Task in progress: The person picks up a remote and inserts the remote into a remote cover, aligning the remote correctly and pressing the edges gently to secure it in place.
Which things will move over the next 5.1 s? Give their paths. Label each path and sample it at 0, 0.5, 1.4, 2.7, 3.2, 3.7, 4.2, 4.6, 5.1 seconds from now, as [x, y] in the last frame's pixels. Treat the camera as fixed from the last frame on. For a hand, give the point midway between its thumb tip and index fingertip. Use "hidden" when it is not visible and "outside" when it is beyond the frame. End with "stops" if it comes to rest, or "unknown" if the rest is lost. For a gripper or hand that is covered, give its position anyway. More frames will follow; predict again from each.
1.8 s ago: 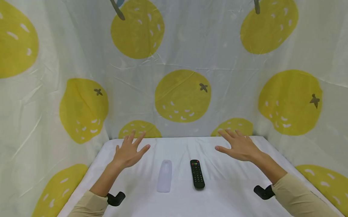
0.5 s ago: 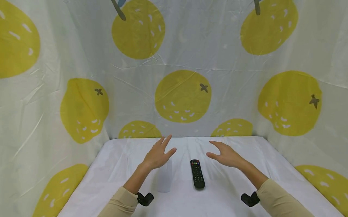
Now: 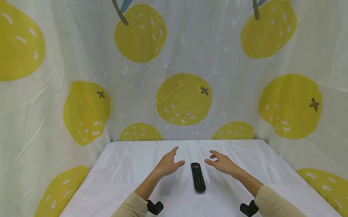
black remote control: [198, 177] [198, 177] [197, 176] [197, 169] [196, 165] [193, 160] [191, 157] [187, 154] [186, 153]
left hand: [185, 155] [191, 164] [197, 172] [197, 165] [196, 160] [193, 155] [190, 153] [187, 151] [186, 150]
right hand: [211, 157] [207, 166] [205, 172] [203, 164] [202, 159] [199, 154] [197, 151] [192, 149] [192, 149]

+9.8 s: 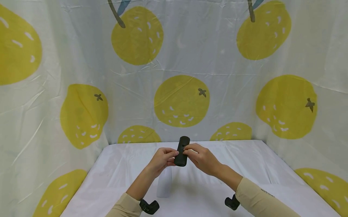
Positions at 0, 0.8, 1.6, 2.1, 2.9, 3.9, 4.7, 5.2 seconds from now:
black remote control: [182, 151] [183, 150] [184, 149] [181, 148] [174, 151] [171, 154] [170, 157] [170, 159]
left hand: [183, 154] [184, 155] [184, 154] [180, 153] [172, 155] [165, 169] stops
right hand: [189, 156] [192, 149] [189, 153] [185, 152] [179, 156] [175, 159] [173, 162] [172, 164]

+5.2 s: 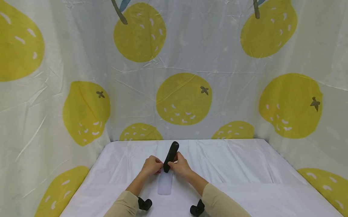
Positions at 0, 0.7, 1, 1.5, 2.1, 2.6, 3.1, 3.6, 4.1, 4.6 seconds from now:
black remote control: [171, 157] [173, 157] [174, 157] [175, 155] [175, 147] [176, 141] [182, 133] [182, 133] [180, 131] [184, 131]
translucent silicone remote cover: [166, 179] [166, 178] [166, 179] [164, 180] [166, 174] [169, 169] [174, 164] [176, 165] [177, 163] [183, 162]
left hand: [166, 167] [167, 165] [167, 166] [168, 161] [170, 155] [170, 150] [175, 145] [176, 144] [176, 142] [179, 144]
right hand: [173, 162] [175, 161] [175, 161] [175, 158] [176, 152] [179, 155] [183, 154] [180, 156] [184, 153] [187, 150]

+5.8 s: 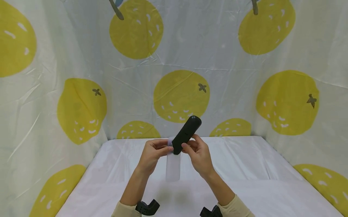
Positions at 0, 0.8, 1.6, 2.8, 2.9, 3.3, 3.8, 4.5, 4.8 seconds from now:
black remote control: [185, 135] [178, 132] [172, 128] [178, 134] [177, 135] [179, 137] [182, 139] [178, 136] [173, 134]
translucent silicone remote cover: [173, 162] [171, 160] [171, 160] [175, 164] [174, 164] [175, 165] [178, 167] [175, 165] [171, 161]
right hand: [186, 141] [185, 143] [179, 153] [183, 141] [183, 142] [184, 142] [189, 139] [189, 141] [182, 150]

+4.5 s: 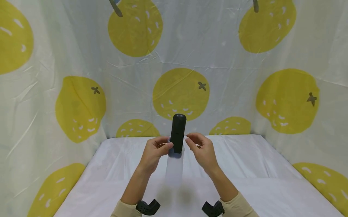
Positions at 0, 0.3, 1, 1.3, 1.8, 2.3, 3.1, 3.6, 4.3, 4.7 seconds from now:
black remote control: [177, 135] [173, 132] [175, 133] [175, 133] [177, 135] [175, 137] [176, 137] [178, 139] [178, 147] [177, 153]
translucent silicone remote cover: [175, 163] [170, 160] [173, 160] [171, 160] [176, 163] [174, 163] [174, 163] [174, 161] [174, 143] [176, 143]
right hand: [188, 140] [181, 149] [183, 146] [183, 142] [185, 140] [184, 141] [182, 146] [181, 148] [182, 147] [184, 148]

